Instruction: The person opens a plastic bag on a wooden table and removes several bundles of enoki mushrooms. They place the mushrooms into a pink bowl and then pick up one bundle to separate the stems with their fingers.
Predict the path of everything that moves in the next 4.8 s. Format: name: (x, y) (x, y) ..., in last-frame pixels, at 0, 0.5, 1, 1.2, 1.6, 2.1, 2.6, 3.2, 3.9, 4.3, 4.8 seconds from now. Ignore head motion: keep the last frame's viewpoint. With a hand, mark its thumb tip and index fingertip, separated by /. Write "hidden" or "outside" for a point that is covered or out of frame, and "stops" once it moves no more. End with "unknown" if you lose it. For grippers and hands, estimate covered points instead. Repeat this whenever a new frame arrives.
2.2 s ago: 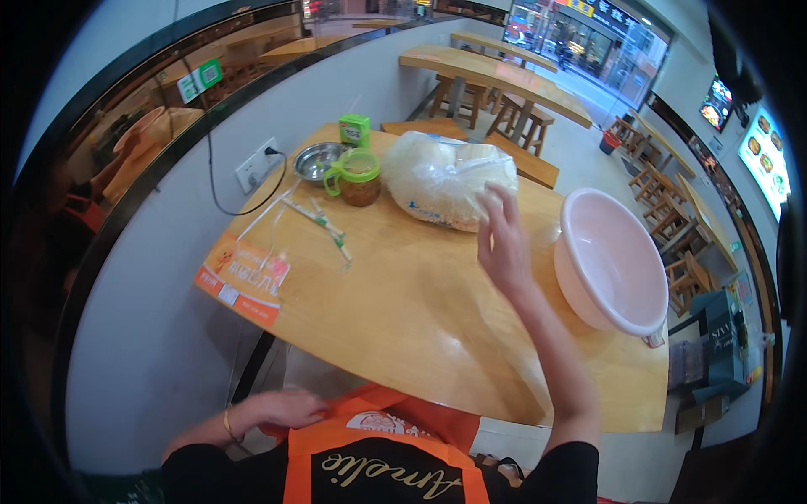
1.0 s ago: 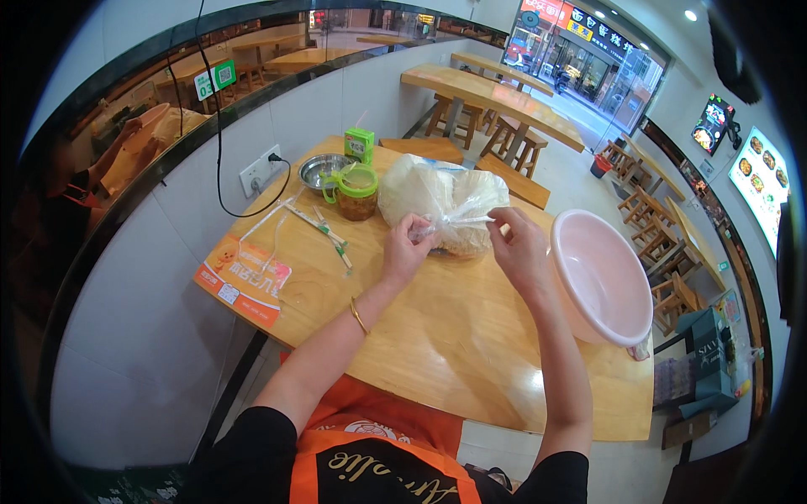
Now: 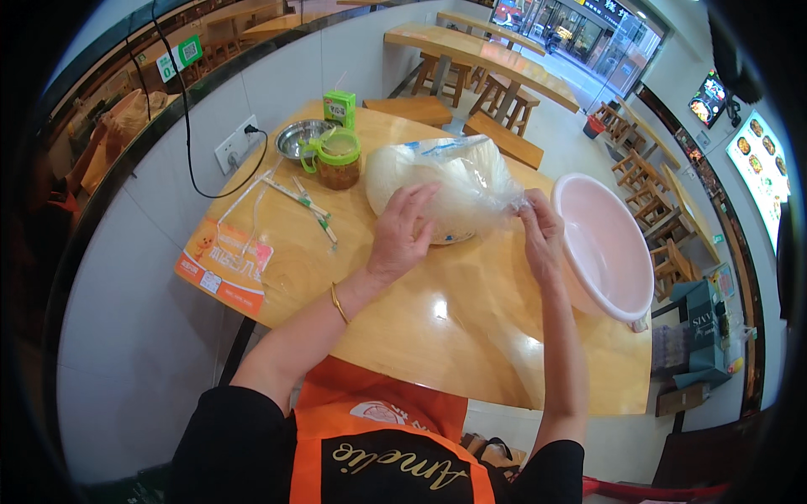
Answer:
thin strip of clear tape: hidden hidden (478, 194) (477, 193) (475, 195) (532, 191) (475, 279) (514, 244) (532, 230) (519, 219) (507, 210)
left hand: (429, 219)/(434, 183) (488, 158)/(481, 162) (479, 159)/(469, 168) (482, 159)/(472, 168) (481, 161)/(470, 168) (488, 217)/(508, 188) (471, 220)/(487, 195) (479, 205)/(479, 204) (479, 215)/(483, 202) (507, 196)/(496, 194) (489, 202)/(491, 189)
right hand: (517, 204)/(510, 199) (525, 208)/(524, 204) (484, 199)/(494, 202) (482, 197)/(490, 204) (481, 205)/(484, 221) (575, 179)/(575, 193) (480, 327)/(490, 335) (527, 261)/(518, 271) (599, 250)/(584, 253) (506, 211)/(507, 200) (518, 196)/(510, 204)

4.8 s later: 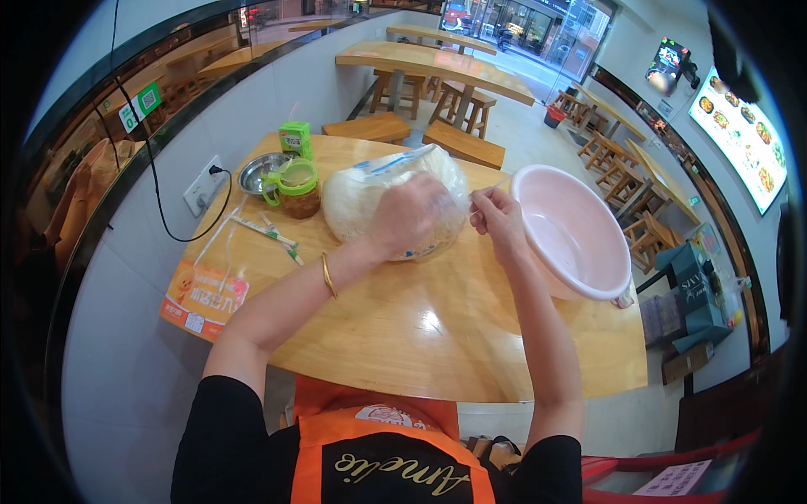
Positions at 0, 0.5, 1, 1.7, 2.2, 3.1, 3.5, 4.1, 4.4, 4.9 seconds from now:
thin strip of clear tape: (467, 208) (444, 223) (459, 231) (452, 217) (445, 212) (440, 207) (426, 222) (438, 222) (446, 232) (467, 237)
left hand: (446, 204)/(446, 190) (440, 176)/(431, 186) (441, 183)/(427, 192) (439, 183)/(427, 194) (436, 177)/(433, 183) (430, 176)/(426, 181) (441, 186)/(431, 192) (444, 191)/(432, 189) (445, 192)/(429, 192) (489, 151)/(471, 150)
right hand: (474, 193)/(469, 202) (453, 239)/(449, 228) (461, 227)/(462, 228) (444, 217)/(450, 222) (494, 189)/(491, 186) (441, 213)/(443, 208) (442, 225)/(448, 231) (441, 215)/(456, 231) (448, 250)/(459, 269) (433, 165)/(431, 159)

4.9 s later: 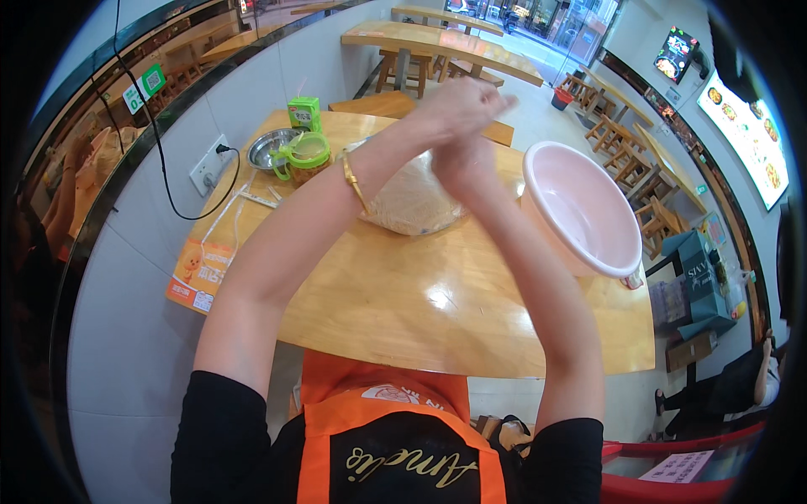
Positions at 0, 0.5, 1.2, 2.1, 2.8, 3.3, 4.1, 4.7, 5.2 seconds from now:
thin strip of clear tape: (480, 209) (498, 214) (500, 181) (460, 192) (475, 214) (446, 246) (419, 277) (282, 175) (252, 209)
left hand: (506, 123)/(486, 123) (463, 165)/(447, 168) (432, 217)/(443, 211) (441, 210)/(447, 197) (456, 201)/(448, 193) (452, 200)/(450, 188) (381, 174)/(387, 195) (262, 149)/(263, 171) (196, 220)/(198, 221)
right hand: (449, 136)/(446, 130) (526, 230)/(528, 235) (532, 142)/(522, 152) (463, 197)/(465, 194) (486, 231)/(485, 233) (439, 294)/(443, 299) (617, 159)/(605, 152) (377, 179)/(374, 203) (342, 197)/(338, 188)

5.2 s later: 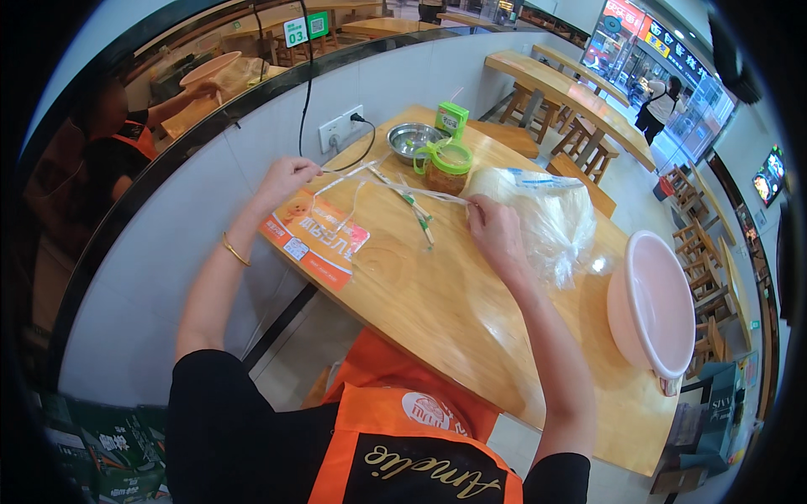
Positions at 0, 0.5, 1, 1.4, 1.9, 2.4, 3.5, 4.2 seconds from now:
clear plastic bag with blue print: (536, 220) (536, 220) (528, 218) (522, 215) (534, 223) (545, 237) (539, 227) (549, 245)
thin strip of clear tape: (397, 188) (370, 208) stops
left hand: (319, 172)/(318, 173) (326, 168)/(323, 148) (541, 242)/(561, 216) (570, 226)/(573, 217) (542, 226)/(558, 205) (547, 219)/(545, 208) (566, 153)/(565, 150) (583, 168)/(585, 163)
right hand: (472, 212)/(470, 202) (561, 241)/(577, 215) (585, 256)/(588, 250) (593, 244)/(593, 223) (606, 258)/(604, 245) (655, 284)/(660, 271) (536, 285)/(529, 274) (505, 236)/(524, 205)

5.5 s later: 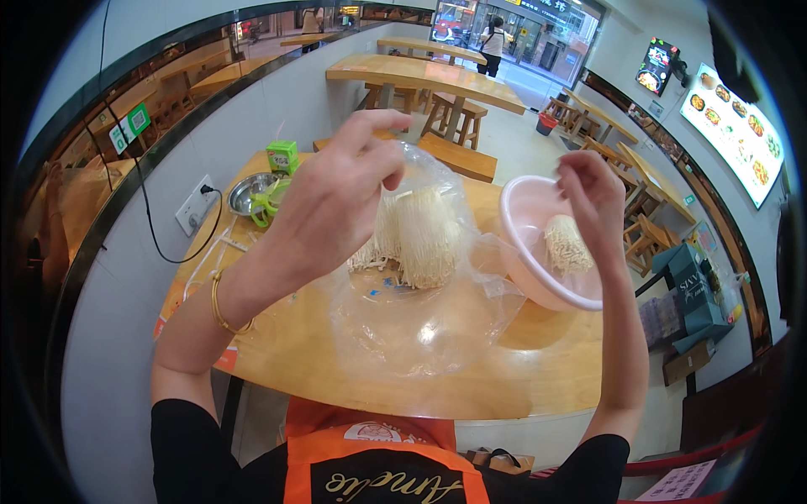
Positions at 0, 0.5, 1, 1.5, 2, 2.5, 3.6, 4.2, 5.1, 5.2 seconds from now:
clear plastic bag with blue print: (416, 265) (387, 258) (382, 238) (418, 244) (390, 251) (382, 237) (418, 244) (400, 253) (441, 245) (453, 254)
enoki mushroom bundle: (426, 237) (416, 259) (471, 288) (565, 227) (531, 226) stops
enoki mushroom bundle: (388, 227) (388, 227) (388, 227) (388, 227) (388, 227) hidden (601, 213) (567, 261) stops
enoki mushroom bundle: hidden hidden (430, 212) (430, 212) (430, 212) (430, 212) (430, 212) (430, 212) (448, 223) (455, 226)
left hand: (377, 182)/(395, 162) (412, 187)/(449, 151) (392, 174)/(414, 123) (379, 187)/(427, 114) (371, 174)/(438, 106) (376, 204)/(432, 132) (369, 186)/(431, 115) (372, 179)/(425, 106) (373, 155)/(423, 81) (408, 180)/(457, 102)
right hand: (560, 188)/(558, 178) (393, 216)/(433, 164) (473, 295)/(558, 182) (571, 183)/(593, 169) (392, 230)/(397, 223) (388, 199)/(405, 184) (617, 168)/(613, 170) (455, 220)/(459, 196) (433, 250)/(461, 230) (436, 257)/(471, 217)

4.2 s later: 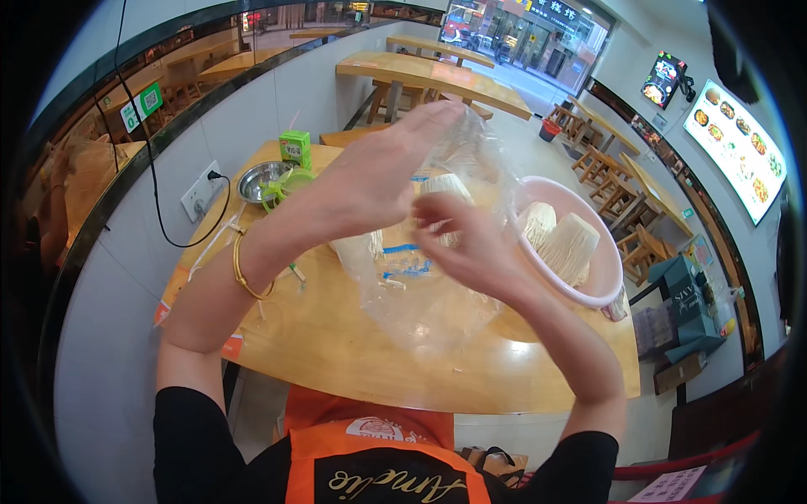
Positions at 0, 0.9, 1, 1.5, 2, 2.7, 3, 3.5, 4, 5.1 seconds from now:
clear plastic bag with blue print: (422, 246) (459, 240) (471, 250) (465, 245) (494, 255) (437, 250) (439, 247) (436, 278) (417, 284) (421, 288)
enoki mushroom bundle: (445, 202) (460, 221) (467, 224) (638, 201) (593, 230) (579, 222) stops
enoki mushroom bundle: (359, 247) (359, 247) (359, 247) (359, 247) (359, 247) (432, 224) (451, 227) (415, 279) (637, 226) (546, 242)
left hand: (399, 172)/(456, 106) (399, 149)/(453, 83) (431, 175)/(485, 105) (389, 167)/(463, 112) (430, 173)/(486, 148) (421, 155)/(406, 140) (416, 195)/(409, 207) (389, 190)/(386, 194) (349, 197)/(345, 197) (331, 242)/(345, 244)
right hand: (472, 217)/(476, 194) (444, 246)/(470, 229) (447, 253)/(481, 216) (665, 188)/(676, 165) (554, 212)/(561, 184) (441, 189)/(453, 183) (439, 200)/(455, 181) (425, 301)/(440, 237) (670, 201)/(651, 177) (501, 256)/(488, 251)

